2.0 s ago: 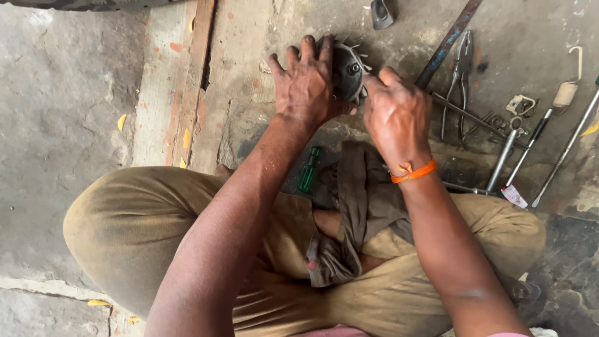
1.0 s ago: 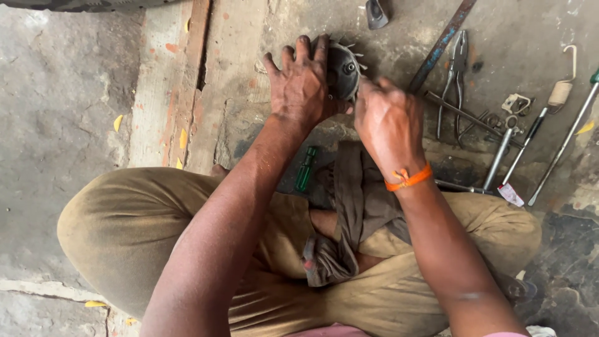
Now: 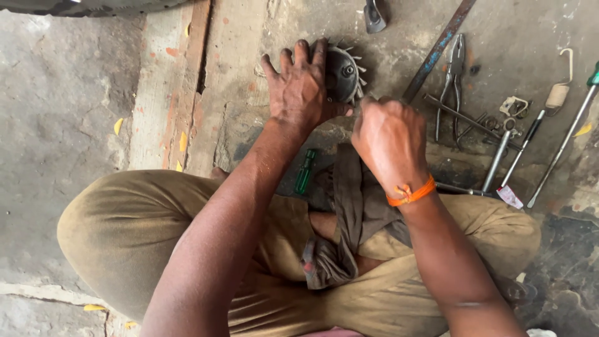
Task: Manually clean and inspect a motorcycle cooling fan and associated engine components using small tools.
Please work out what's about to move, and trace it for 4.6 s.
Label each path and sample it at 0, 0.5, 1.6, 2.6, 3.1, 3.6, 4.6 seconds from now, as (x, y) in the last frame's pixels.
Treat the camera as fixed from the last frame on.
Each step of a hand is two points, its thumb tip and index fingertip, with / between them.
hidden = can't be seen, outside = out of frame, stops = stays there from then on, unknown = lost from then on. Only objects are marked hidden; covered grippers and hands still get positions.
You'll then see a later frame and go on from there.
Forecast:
small green-handled screwdriver: (362, 96) hidden (364, 87) (360, 75) (361, 88) (370, 88) (369, 75)
left hand: (348, 113)/(316, 34) (356, 109)/(317, 29) (347, 120)/(334, 36) (351, 101)/(329, 31) (344, 118)/(328, 34) (334, 111)/(325, 40) (345, 122)/(326, 34)
right hand: (363, 113)/(366, 111) (366, 105)/(367, 98) (366, 99)/(366, 83) (362, 95)/(359, 83) (363, 99)/(361, 84) (374, 104)/(376, 100) (375, 92)/(370, 75)

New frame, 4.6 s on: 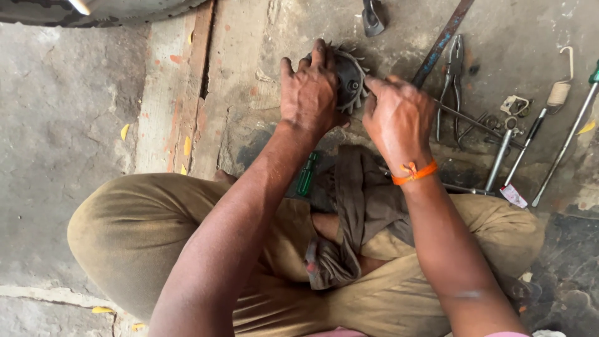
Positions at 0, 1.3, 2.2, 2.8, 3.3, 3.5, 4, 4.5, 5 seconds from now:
small green-handled screwdriver: (367, 80) (365, 70) (367, 68) (370, 71) (364, 68) (363, 64) (381, 82) (371, 81) (359, 67)
right hand: (373, 96)/(368, 80) (376, 89)/(369, 71) (380, 84)/(372, 66) (377, 82)/(371, 64) (372, 85)/(366, 67) (369, 79)/(363, 63) (372, 80)/(369, 64) (375, 87)/(370, 74) (372, 83)/(362, 68)

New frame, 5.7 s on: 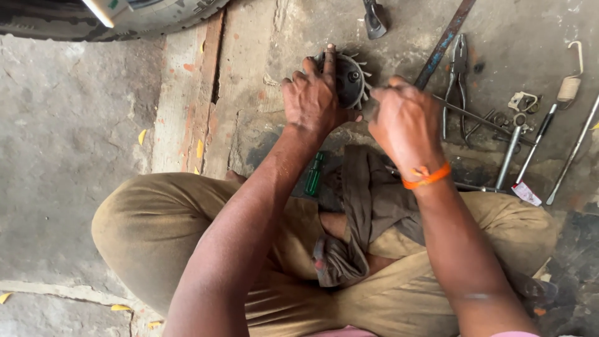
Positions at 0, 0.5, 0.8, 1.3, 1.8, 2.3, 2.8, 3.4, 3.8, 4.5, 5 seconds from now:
small green-handled screwdriver: (372, 90) (362, 76) (368, 79) (369, 84) (361, 74) (367, 71) (365, 68) (369, 71) (369, 74) (375, 79) (384, 83)
left hand: (358, 122)/(325, 45) (353, 130)/(325, 53) (354, 125)/(326, 54) (355, 124)/(326, 53) (353, 121)/(328, 58) (355, 128)/(329, 51) (357, 119)/(328, 47) (358, 122)/(329, 49) (350, 112)/(330, 45) (357, 116)/(328, 47) (362, 114)/(323, 41)
right hand: (385, 98)/(376, 85) (367, 94)/(362, 80) (372, 91)/(371, 76) (373, 104)/(372, 81) (369, 101)/(367, 72) (372, 89)/(368, 69) (375, 85)/(368, 69) (377, 83)/(372, 71) (376, 93)/(373, 73) (380, 93)/(377, 78) (385, 94)/(388, 70)

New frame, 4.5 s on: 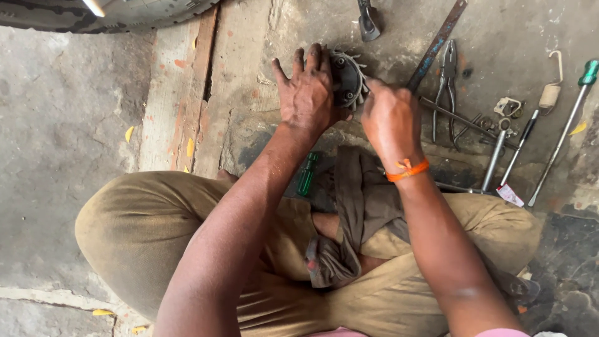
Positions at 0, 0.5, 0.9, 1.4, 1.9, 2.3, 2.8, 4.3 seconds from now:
small green-handled screwdriver: (368, 81) (377, 84) (380, 79) (365, 78) (370, 79) (368, 76) (375, 78) (365, 102)
right hand: (372, 94)/(370, 80) (378, 96)/(381, 72) (381, 84)/(385, 71) (368, 80)/(374, 82) (371, 78)/(376, 89) (371, 80)/(377, 70) (371, 79)/(377, 71) (361, 108)/(373, 111)

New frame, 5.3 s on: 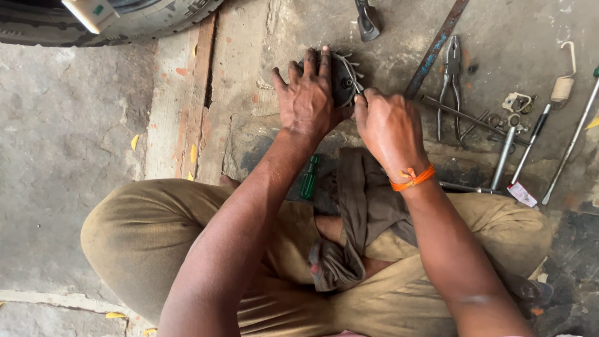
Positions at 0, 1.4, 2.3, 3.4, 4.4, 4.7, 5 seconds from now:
round finned cooling fan: (336, 81) (335, 80) (336, 81) (336, 80) (406, 81) (368, 75) (353, 80)
small green-handled screwdriver: (359, 92) (365, 98) (364, 94) (374, 114) (421, 171) stops
left hand: (355, 110)/(322, 46) (356, 110)/(320, 47) (354, 108)/(320, 46) (353, 114)/(320, 46) (377, 128)/(329, 16) (324, 88)/(280, 0) (309, 102)/(278, 32)
right hand: (358, 95)/(369, 104) (363, 99)/(375, 116) (364, 94)/(374, 110) (366, 118)/(375, 106) (424, 83)/(391, 61) (351, 107)/(385, 52) (328, 109)/(377, 46)

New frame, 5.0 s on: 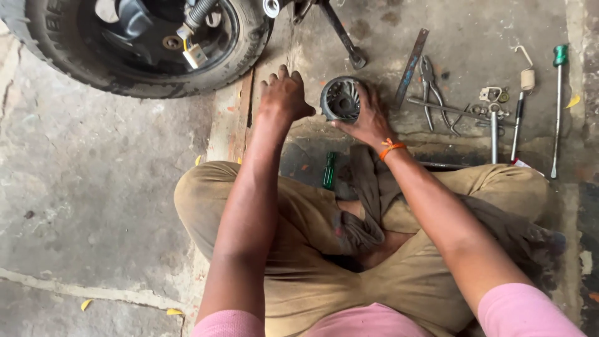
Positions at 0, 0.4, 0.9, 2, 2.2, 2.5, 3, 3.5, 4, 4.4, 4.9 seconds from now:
round finned cooling fan: (343, 100) (354, 92) (353, 101) hidden hidden (391, 95) stops
grey-brown cloth rag: (367, 198) (367, 198) (367, 198) (373, 127) (393, 130) (377, 97) (392, 38) outside (339, 44) outside outside
left hand: (315, 114)/(293, 78) (309, 109)/(282, 74) (340, 159)/(322, 138) (289, 33)/(310, 31) (388, 97)/(379, 53) (358, 61)/(375, 35) (401, 112)/(379, 62) outside outside outside outside
right hand: (334, 126)/(357, 81) (339, 119)/(365, 80) (345, 115)/(357, 107) (403, 110)/(397, 52) (377, 93)/(378, 82) (360, 117)/(351, 95) (376, 60)/(378, 40) (348, 30)/(349, 13) (341, 53)/(336, 57) outside outside

